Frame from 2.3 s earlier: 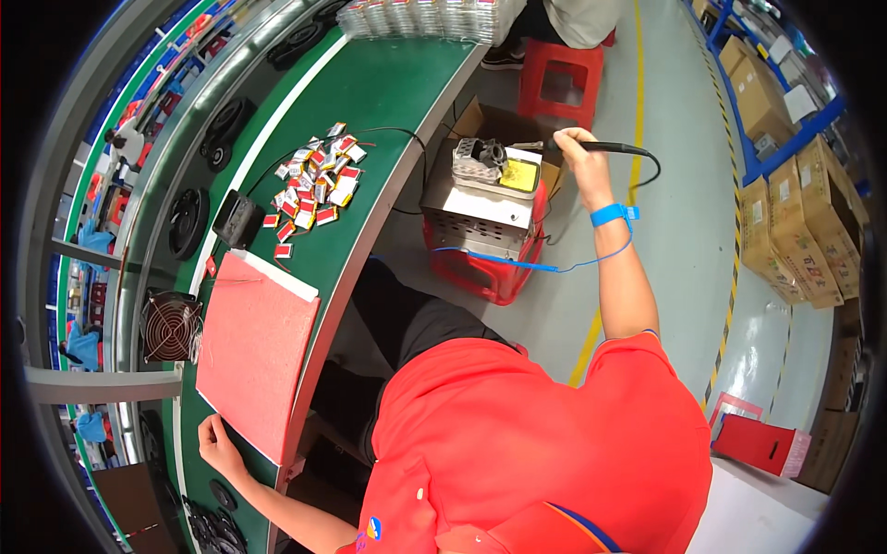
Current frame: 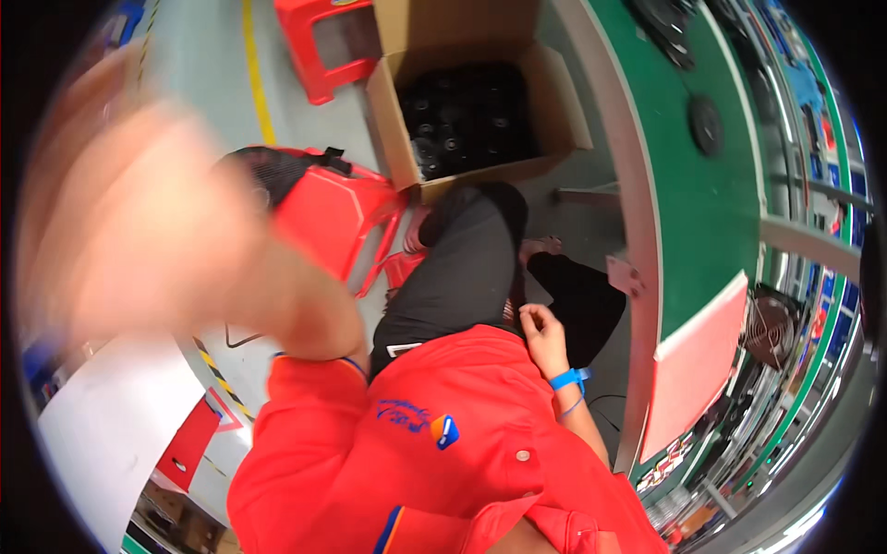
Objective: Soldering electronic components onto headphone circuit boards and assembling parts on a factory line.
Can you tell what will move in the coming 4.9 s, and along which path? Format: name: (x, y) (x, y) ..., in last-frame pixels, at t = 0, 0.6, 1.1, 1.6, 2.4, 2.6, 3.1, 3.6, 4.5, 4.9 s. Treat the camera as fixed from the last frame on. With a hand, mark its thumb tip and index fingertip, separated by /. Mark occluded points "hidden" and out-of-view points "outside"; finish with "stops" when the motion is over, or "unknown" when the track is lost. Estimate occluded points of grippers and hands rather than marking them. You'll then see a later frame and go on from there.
bunch of black round headphone parts: hidden hidden hidden (480, 134) (460, 122) (461, 103) (457, 75) outside (725, 181) (726, 183)
right hand: (525, 314)/(523, 311) (482, 128)/(486, 137) (501, 143)/(489, 166) (494, 119)/(467, 138) (482, 99)/(452, 107) (482, 89)/(461, 88) (462, 53)/(470, 40) unknown

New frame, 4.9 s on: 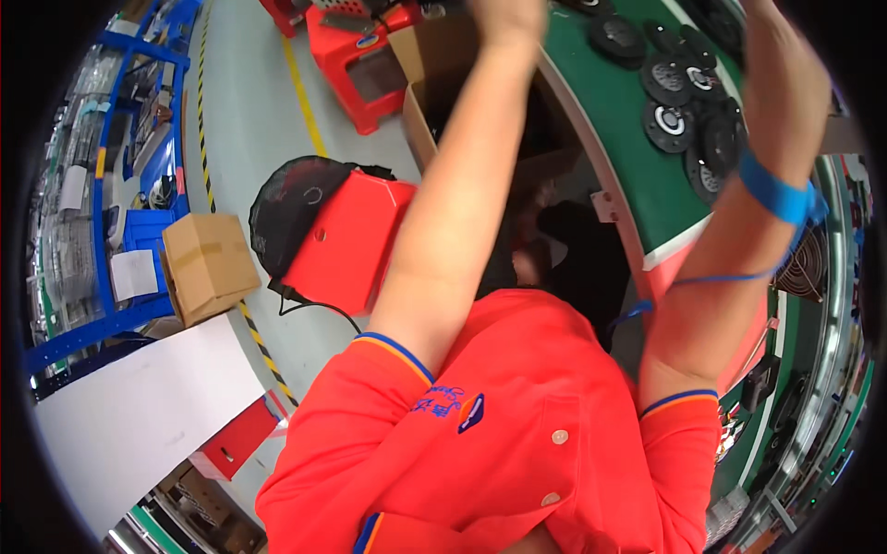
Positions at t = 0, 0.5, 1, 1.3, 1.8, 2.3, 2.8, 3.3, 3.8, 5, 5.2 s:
bunch of black round headphone parts: hidden hidden hidden hidden (554, 129) (537, 123) (498, 88) (446, 61) outside (634, 26) (625, 28)
left hand: outside (434, 134)/(435, 137) (492, 120)/(477, 126) (527, 124)/(501, 126) (546, 116)/(528, 121) (538, 127)/(521, 122) (498, 104)/(477, 89) (458, 81)/(415, 66) (469, 4)/outside (651, 4)/(634, 1) outside

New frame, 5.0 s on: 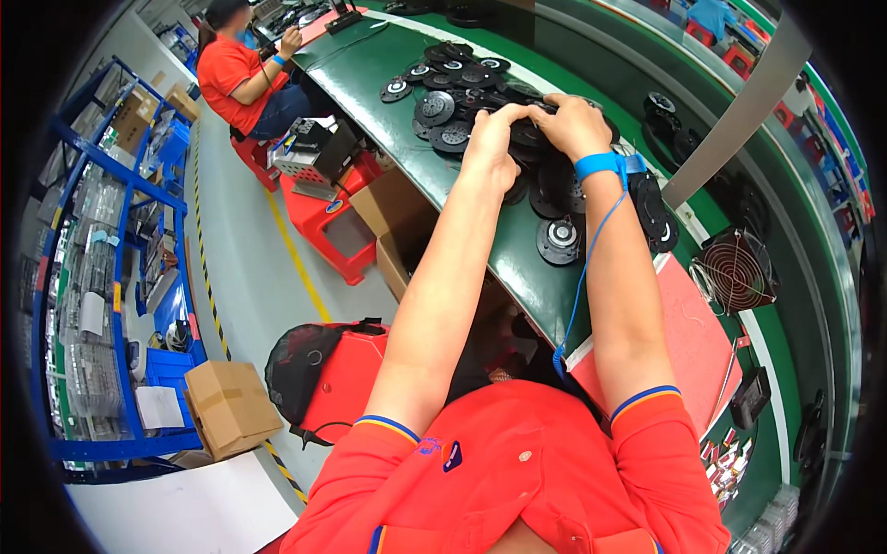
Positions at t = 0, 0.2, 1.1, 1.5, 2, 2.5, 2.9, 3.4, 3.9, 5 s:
bunch of black round headphone parts: hidden hidden hidden hidden (474, 230) (481, 221) (482, 221) (478, 233) (441, 219) (401, 53)
left hand: (525, 110)/(517, 108) (506, 112)/(478, 90) (431, 268)/(428, 269) (459, 232)/(440, 222) (469, 221)/(453, 218) (477, 215)/(469, 211) (486, 214)/(475, 209) (488, 231)/(478, 220) (457, 228)/(440, 206) (430, 64)/(386, 37)
right hand: (528, 109)/(549, 99) (524, 101)/(547, 86) (482, 256)/(489, 262) (500, 235)/(511, 249) (479, 218)/(484, 238) (497, 212)/(490, 223) (490, 211)/(487, 218) (490, 219)/(485, 226) (465, 209)/(455, 214) (431, 32)/(404, 41)

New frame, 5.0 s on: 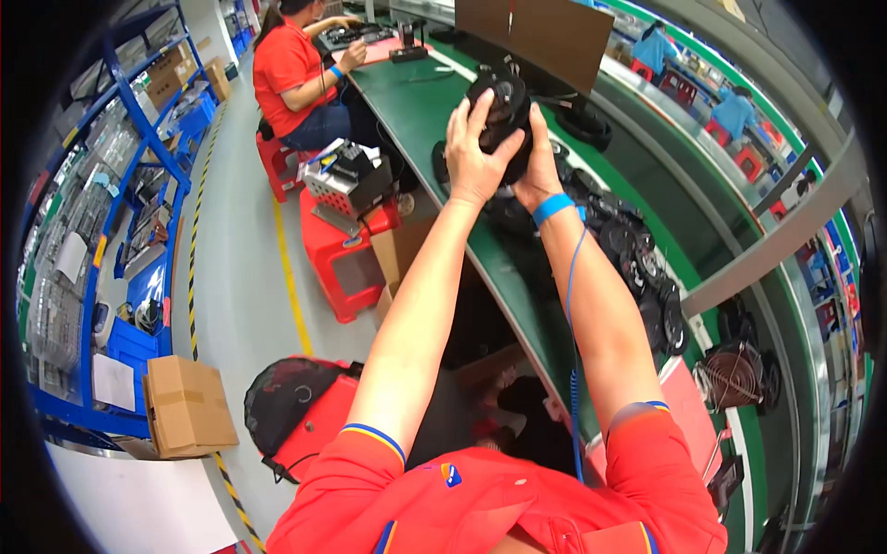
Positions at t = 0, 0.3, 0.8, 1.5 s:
bunch of black round headphone parts: (500, 118) (523, 149) (530, 149) (502, 154)
left hand: (520, 138)/(485, 94) (541, 156)/(522, 128) (531, 142)/(521, 135) (483, 151)/(455, 146)
right hand: (534, 108)/(500, 105) (554, 119)/(528, 125) (536, 126)/(548, 105) (512, 172)/(514, 155)

